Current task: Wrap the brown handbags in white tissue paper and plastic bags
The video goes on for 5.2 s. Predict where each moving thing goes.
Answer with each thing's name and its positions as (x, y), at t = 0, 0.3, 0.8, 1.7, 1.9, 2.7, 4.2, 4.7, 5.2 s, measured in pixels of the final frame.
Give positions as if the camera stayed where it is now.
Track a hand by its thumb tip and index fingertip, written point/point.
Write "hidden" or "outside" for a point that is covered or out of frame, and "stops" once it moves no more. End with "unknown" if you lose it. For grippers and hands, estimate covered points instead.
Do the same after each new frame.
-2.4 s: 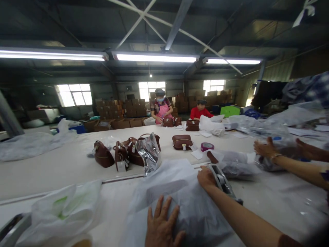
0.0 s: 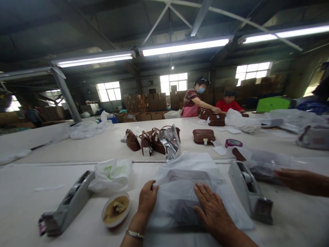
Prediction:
handbag wrapped in white tissue bag: (184, 195) (183, 195) (187, 194) (190, 191) (189, 190) (193, 190) (193, 192) (189, 192) (190, 191)
left hand: (156, 186)/(156, 182) (156, 182)/(156, 177) (177, 178)/(169, 170) (199, 211)/(197, 191) (198, 210)/(196, 191) (192, 206)/(194, 191) (195, 210)/(196, 193) (198, 211)/(196, 192) (197, 202)/(196, 184)
right hand: (196, 206)/(194, 188) (196, 206)/(194, 189) (196, 205)/(193, 188) (197, 206)/(194, 187) (198, 206)/(195, 187) (267, 184)/(264, 191) (267, 209)/(259, 204) (206, 192)/(199, 179) (207, 191)/(200, 179)

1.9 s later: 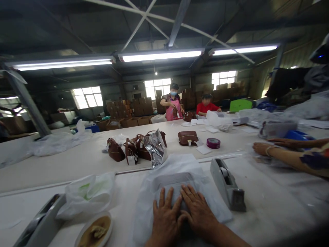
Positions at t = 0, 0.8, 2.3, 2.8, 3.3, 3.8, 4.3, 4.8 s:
left hand: (184, 215)/(181, 196) (179, 211)/(180, 196) (182, 215)/(181, 197) (184, 216)/(182, 196) (183, 206)/(181, 188) (185, 201)/(186, 184) stops
right hand: (184, 211)/(181, 191) (239, 177)/(238, 183) (240, 199)/(234, 196) (189, 194)/(184, 182) (191, 193)/(185, 182) (191, 193)/(185, 181) (191, 192)/(184, 181) (189, 189)/(184, 180)

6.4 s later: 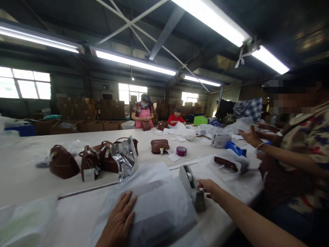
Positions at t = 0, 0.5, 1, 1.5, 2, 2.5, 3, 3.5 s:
handbag wrapped in white tissue bag: (152, 206) (151, 206) (153, 208) (143, 217) (138, 219) (137, 219) (137, 216) (141, 214)
left hand: (132, 212)/(136, 196) (132, 212)/(136, 196) (133, 213)/(136, 197) (133, 216)/(134, 197) (132, 218)/(134, 204) (132, 216)/(136, 206) (132, 216)/(136, 207) (131, 216)/(133, 203)
right hand: (197, 180)/(198, 185) (201, 187)/(204, 192) (203, 205)/(205, 211) (144, 222)/(136, 202) (139, 217)/(134, 201) (139, 201)/(134, 194) (138, 205)/(136, 193) (145, 209)/(144, 191)

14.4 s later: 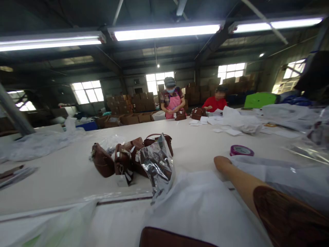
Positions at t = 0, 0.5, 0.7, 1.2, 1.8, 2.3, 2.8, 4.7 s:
small white paper sheet: hidden (191, 154) outside outside outside outside outside outside
right hand: (213, 164)/(215, 161) (202, 154)/(197, 145) outside outside outside outside unknown

